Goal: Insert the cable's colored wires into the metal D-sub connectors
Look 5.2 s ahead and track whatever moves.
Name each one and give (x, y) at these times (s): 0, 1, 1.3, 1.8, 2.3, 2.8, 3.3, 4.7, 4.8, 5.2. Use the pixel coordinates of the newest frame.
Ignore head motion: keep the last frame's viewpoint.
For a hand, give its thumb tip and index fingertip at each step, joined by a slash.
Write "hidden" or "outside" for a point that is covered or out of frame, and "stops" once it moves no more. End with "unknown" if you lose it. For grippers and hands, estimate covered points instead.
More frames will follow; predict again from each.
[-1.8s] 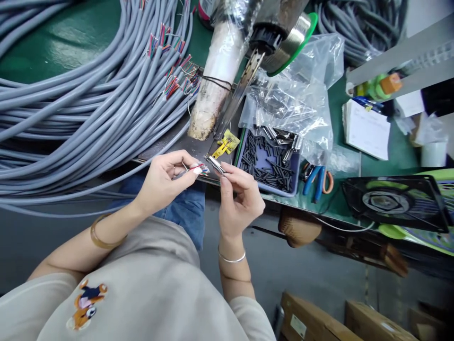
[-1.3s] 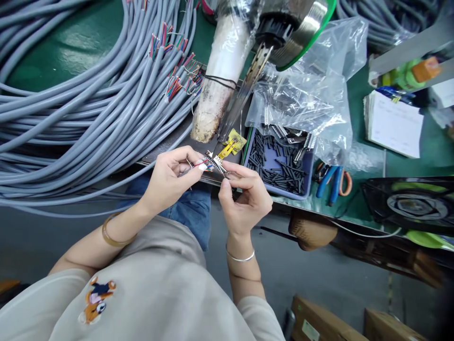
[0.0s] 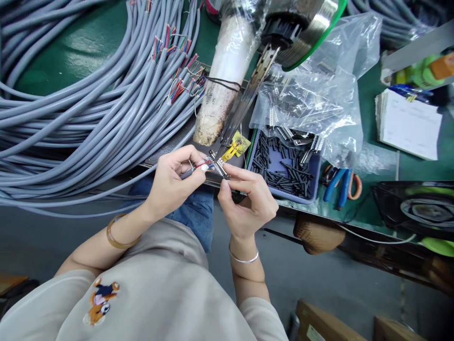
grey cable with colored wires: (193, 169) (191, 169) (190, 175) (190, 172) (192, 170) (191, 171) (191, 183) (192, 172) stops
metal D-sub connector: (219, 165) (218, 163) (217, 167) (215, 163) (216, 160) (214, 164) (215, 181) (212, 160) stops
left hand: (210, 170)/(202, 173) (208, 169)/(201, 174) (207, 175)/(203, 178) (208, 171)/(202, 175) (207, 166)/(203, 172) (207, 169)/(201, 173) (209, 189)/(206, 179) (208, 170)/(197, 171) stops

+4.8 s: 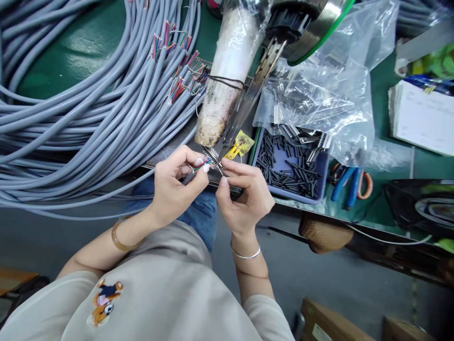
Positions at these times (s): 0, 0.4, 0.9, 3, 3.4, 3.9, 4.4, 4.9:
grey cable with colored wires: (193, 172) (194, 172) (195, 172) (193, 175) (192, 179) (196, 172) (198, 169) (198, 195)
metal D-sub connector: (214, 160) (215, 162) (214, 162) (217, 168) (210, 172) (216, 162) (218, 163) (226, 196)
left hand: (210, 170)/(200, 170) (211, 168)/(201, 171) (212, 170)/(202, 171) (208, 183)/(203, 173) (209, 185)/(197, 179) (213, 173)/(201, 171) (214, 172)/(202, 170) (220, 193)/(210, 188)
right hand: (221, 177)/(223, 184) (220, 177)/(221, 185) (220, 177)/(223, 186) (263, 199)/(293, 191) (218, 186)/(218, 193) (222, 179)/(222, 187) (220, 181)/(221, 188) (222, 201)/(226, 207)

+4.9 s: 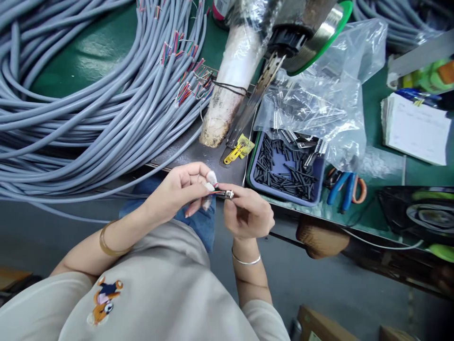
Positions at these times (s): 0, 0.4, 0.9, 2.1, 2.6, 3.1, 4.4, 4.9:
grey cable with colored wires: (201, 192) (194, 204) (187, 197) (199, 174) (201, 167) (201, 169) (199, 202) (181, 206)
metal D-sub connector: (228, 194) (222, 202) (211, 183) (216, 168) (220, 161) (219, 164) (226, 193) (207, 202)
thin solder wire: hidden hidden (264, 177) (247, 135) (247, 135) (247, 135) (270, 184) (259, 180)
left hand: (223, 191)/(212, 187) (209, 213)/(203, 208) (198, 195)/(198, 190) (220, 178)/(203, 175) (221, 168)/(207, 169) (220, 171)/(207, 174) (211, 207)/(211, 181) (190, 213)/(194, 204)
right hand: (223, 200)/(227, 205) (227, 189)/(231, 199) (276, 211)/(297, 204) (221, 185)/(222, 193) (223, 178)/(225, 184) (223, 179)/(224, 187) (241, 225)/(231, 215) (238, 205)/(235, 211)

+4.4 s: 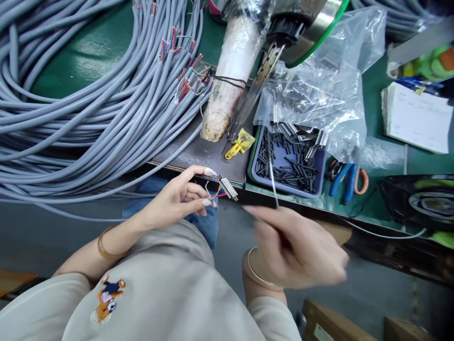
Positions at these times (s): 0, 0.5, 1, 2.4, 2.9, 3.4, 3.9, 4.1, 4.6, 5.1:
grey cable with colored wires: (202, 197) (184, 202) (195, 186) (198, 183) (196, 175) (197, 167) (197, 164) (198, 165) (200, 167) (203, 159)
metal D-sub connector: (228, 188) (210, 197) (221, 184) (223, 178) (215, 164) (220, 155) (220, 152) (217, 155) (218, 158) (221, 153)
thin solder wire: (272, 175) (261, 173) (284, 124) (254, 161) stops
left hand: (214, 202)/(213, 176) (194, 209)/(197, 200) (213, 194)/(206, 190) (213, 185)/(210, 184) (216, 179)/(206, 177) (214, 164)/(209, 165) (216, 162)/(210, 164) (215, 167)/(208, 168) (219, 171)/(204, 169) (223, 161)/(205, 160)
right hand: (245, 218)/(235, 208) (241, 198)/(238, 205) (292, 154)/(292, 158) (251, 196)/(258, 194) (224, 181)/(224, 188) (227, 171)/(229, 178) (224, 166)/(226, 171) (222, 168)/(224, 177) (259, 181)/(277, 169) (227, 169)/(228, 171)

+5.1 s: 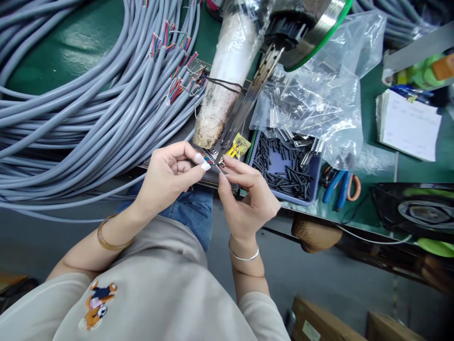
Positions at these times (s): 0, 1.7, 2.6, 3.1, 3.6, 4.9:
grey cable with colored wires: (195, 166) (188, 216) hidden hidden hidden hidden
metal D-sub connector: (214, 160) (208, 212) hidden hidden hidden hidden
grey cable with colored wires: hidden hidden (187, 209) (196, 194) (194, 193) (195, 191)
left hand: (216, 168)/(198, 166) (196, 223)/(201, 224) (185, 224)/(184, 211) (205, 201)/(201, 200) (211, 197)/(197, 191) (214, 202)/(200, 193)
right hand: (220, 176)/(221, 178) (268, 236)/(297, 235) (211, 199)/(208, 197) (212, 193)/(209, 195) (221, 192)/(217, 196) (214, 187)/(212, 179)

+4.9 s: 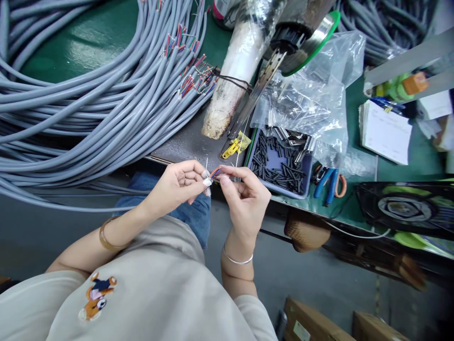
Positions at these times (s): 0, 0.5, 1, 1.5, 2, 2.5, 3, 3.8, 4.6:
left hand: (220, 189)/(206, 183) (219, 186)/(206, 180) (208, 181)/(211, 182) (209, 183)/(214, 182) (208, 181)/(211, 181) (205, 183)/(215, 182) (204, 185)/(216, 182) (219, 191)/(210, 181) (217, 184)/(208, 182)
right hand: (220, 177)/(218, 170) (236, 176)/(231, 179) (219, 178)/(216, 182) (220, 179)/(218, 181) (218, 179)/(217, 183) (216, 182)/(214, 182) (217, 183)/(215, 184) (212, 181)/(209, 185) (216, 180)/(213, 183)

